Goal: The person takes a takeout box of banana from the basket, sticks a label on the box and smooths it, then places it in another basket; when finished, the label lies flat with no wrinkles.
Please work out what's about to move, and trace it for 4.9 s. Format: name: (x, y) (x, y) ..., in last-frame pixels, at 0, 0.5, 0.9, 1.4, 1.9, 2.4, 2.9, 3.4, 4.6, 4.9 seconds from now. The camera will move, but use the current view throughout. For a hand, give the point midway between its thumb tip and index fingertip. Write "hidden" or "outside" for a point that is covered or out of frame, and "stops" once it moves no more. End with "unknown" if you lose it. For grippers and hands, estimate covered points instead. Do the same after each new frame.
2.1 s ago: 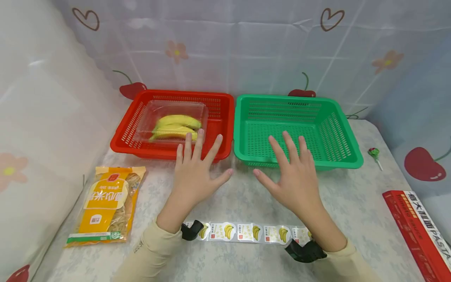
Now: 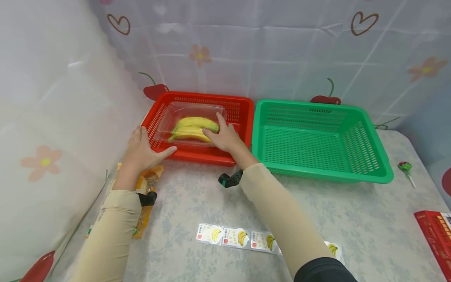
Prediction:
clear plastic box of bananas: (191, 125) (192, 126) (192, 126) (193, 125) (195, 118) (195, 116) (203, 120) (209, 131) (238, 188) (244, 204)
right hand: (212, 120) (214, 120) (212, 121) (213, 119) (215, 112) (220, 109) (230, 112) (242, 126) (279, 186) (284, 202)

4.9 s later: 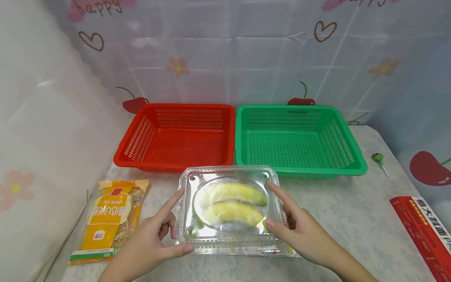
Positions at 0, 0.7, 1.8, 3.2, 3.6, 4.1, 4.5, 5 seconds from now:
clear plastic box of bananas: (230, 208) (260, 215) (300, 208) stops
left hand: (192, 217) (228, 219) (270, 207) (196, 240) (194, 243) (192, 249) stops
right hand: (269, 203) (300, 211) (339, 205) (211, 247) (207, 241) (204, 251) stops

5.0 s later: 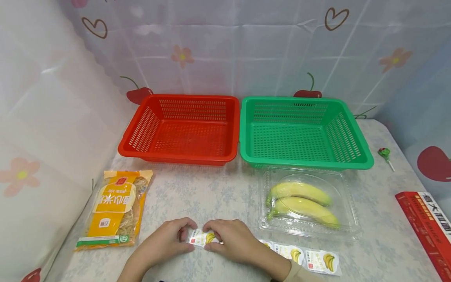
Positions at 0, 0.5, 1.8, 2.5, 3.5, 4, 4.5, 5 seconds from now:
white banana label: (202, 238) (203, 239) (206, 238) (205, 238) (192, 228) (206, 222) (236, 207) (282, 194)
left hand: (197, 239) (198, 238) (202, 235) (198, 237) (190, 229) (197, 217) (228, 204) (272, 193)
right hand: (206, 240) (206, 241) (206, 241) (206, 240) (200, 230) (211, 224) (242, 208) (288, 194)

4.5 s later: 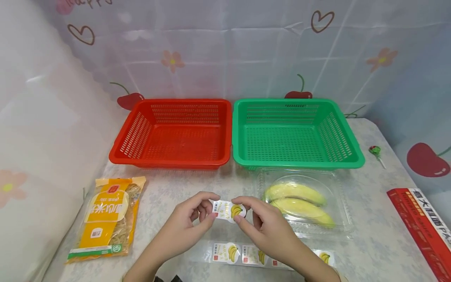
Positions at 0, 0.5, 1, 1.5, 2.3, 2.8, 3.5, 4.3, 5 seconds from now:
white banana label: (229, 211) (274, 196) (304, 190) (305, 190) (303, 192) (304, 192) (305, 192) (304, 193) (300, 199)
left hand: (221, 208) (265, 195) (296, 188) (299, 189) (298, 192) (294, 193) (276, 192) (277, 199) (268, 202)
right hand: (235, 212) (281, 195) (310, 190) (313, 190) (311, 194) (318, 192) (350, 143) stops

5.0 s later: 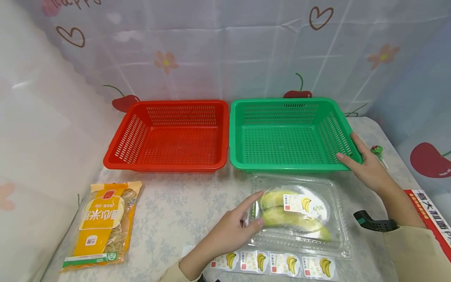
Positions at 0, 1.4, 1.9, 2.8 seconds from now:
clear plastic box of bananas: (297, 214) (287, 170) (291, 136) (286, 135)
white banana label: (300, 204) (288, 158) (292, 123) (289, 126)
left hand: (267, 206) (244, 167) (255, 130) (269, 124)

